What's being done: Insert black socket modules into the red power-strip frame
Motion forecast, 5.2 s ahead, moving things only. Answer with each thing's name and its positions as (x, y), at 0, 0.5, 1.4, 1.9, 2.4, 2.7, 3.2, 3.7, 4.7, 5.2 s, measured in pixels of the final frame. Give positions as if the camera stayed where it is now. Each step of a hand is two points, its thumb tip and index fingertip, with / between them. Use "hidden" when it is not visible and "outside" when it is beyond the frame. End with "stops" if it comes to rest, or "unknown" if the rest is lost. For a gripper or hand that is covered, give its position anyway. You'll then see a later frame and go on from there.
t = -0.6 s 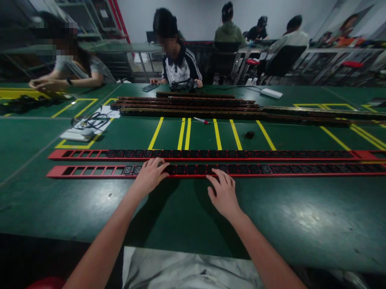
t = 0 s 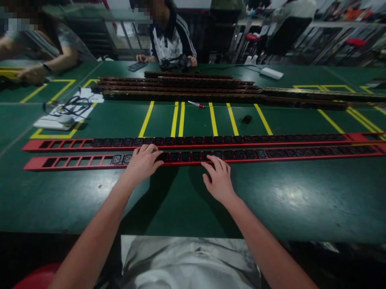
left hand: (162, 159)/(163, 152) (165, 160)/(167, 152) (186, 174)/(191, 160) (185, 174)/(190, 160) (173, 166)/(172, 155) (173, 166)/(172, 155) (169, 163)/(166, 153) (167, 160)/(160, 150) (143, 162)/(136, 151) (145, 160)/(136, 149)

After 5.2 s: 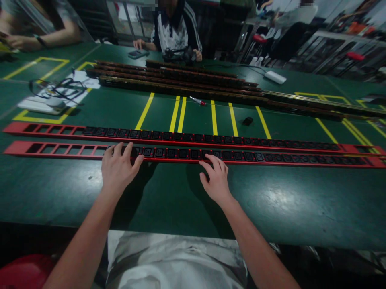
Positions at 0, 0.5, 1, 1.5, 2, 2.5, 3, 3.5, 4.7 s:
red power-strip frame: (185, 154) (185, 154) (185, 154) (185, 154) (185, 154) (185, 154) (185, 154) (188, 155) (189, 123)
left hand: (141, 154)/(132, 142) (135, 155)/(130, 141) (136, 155)/(131, 142) (136, 153)/(131, 143) (136, 153)/(134, 145) (141, 155)/(135, 146) (142, 155)/(135, 146) (145, 160)/(143, 150) (150, 127)/(143, 116)
right hand: (204, 172)/(198, 163) (204, 173)/(199, 163) (203, 173)/(199, 163) (204, 173)/(199, 163) (204, 173)/(199, 163) (204, 172)/(199, 163) (203, 174)/(198, 162) (236, 165)/(233, 152) unknown

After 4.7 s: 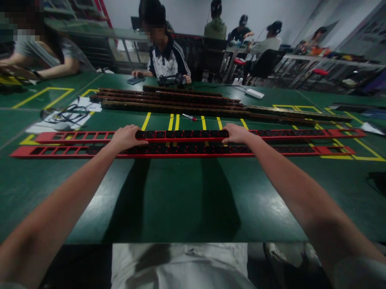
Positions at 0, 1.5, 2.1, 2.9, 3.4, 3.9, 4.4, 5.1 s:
red power-strip frame: (183, 136) (190, 143) (190, 143) (187, 143) (188, 139) (186, 136) (191, 132) (190, 131)
red power-strip frame: (183, 150) (190, 153) (178, 180) (188, 181) stops
left hand: (148, 142)/(141, 133) (147, 161)/(138, 152) (143, 188)/(135, 178) (171, 147)/(163, 132) (171, 142)/(158, 133) (171, 128)/(160, 133) (170, 139)/(164, 127) (170, 138)/(165, 129)

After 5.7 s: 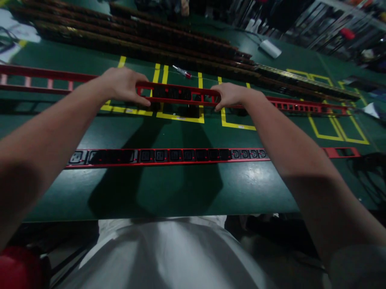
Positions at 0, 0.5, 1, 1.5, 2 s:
red power-strip frame: (182, 95) (181, 94) (182, 96) (181, 104) (172, 93)
left hand: (152, 102)/(142, 87) (150, 103)/(143, 87) (150, 104)/(145, 90) (151, 112)/(147, 99) (154, 103)/(146, 90)
right hand: (211, 112)/(209, 100) (228, 104)/(227, 104) (232, 105)/(237, 105) (233, 106)/(237, 107) (151, 72)/(160, 84)

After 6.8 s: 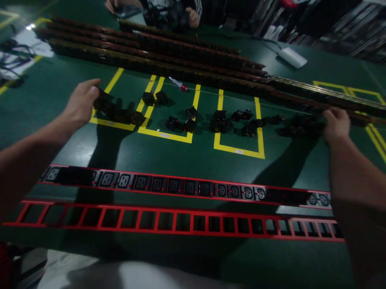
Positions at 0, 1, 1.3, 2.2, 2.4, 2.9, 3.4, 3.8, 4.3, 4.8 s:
red power-strip frame: (174, 187) (174, 187) (174, 187) (154, 172) (149, 164) (119, 137) (76, 123) (58, 128) stops
bunch of black socket modules: (196, 119) (177, 117) (165, 122) (166, 116) stops
left hand: (98, 87)/(99, 81) (140, 81)/(146, 85) (144, 121)/(144, 98) (102, 183)/(111, 169) (103, 172)/(111, 157) (63, 138)/(71, 125) unknown
right hand: (322, 112)/(320, 112) (219, 119)/(225, 115) (177, 123)/(200, 104) (192, 192)/(192, 175) (193, 182)/(191, 170) (143, 156)/(150, 143) (91, 141)/(98, 129) (232, 179)/(235, 164) (241, 183)/(251, 166) (242, 183)/(249, 168)

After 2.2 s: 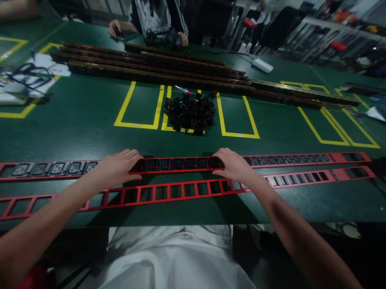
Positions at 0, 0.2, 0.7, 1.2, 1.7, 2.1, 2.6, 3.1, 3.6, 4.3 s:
red power-strip frame: (178, 165) (173, 157) (142, 139) (104, 131) stops
left hand: (144, 173)/(147, 163) (144, 165)/(148, 153) (104, 142)/(107, 131) unknown
right hand: (216, 172)/(213, 158) (216, 164)/(213, 154) (173, 149)/(176, 138) (129, 141)/(132, 132) (245, 155)/(244, 145) (251, 159)/(255, 145) (252, 159)/(254, 147) (249, 159)/(250, 149) (243, 159)/(246, 144) (240, 157)/(242, 147)

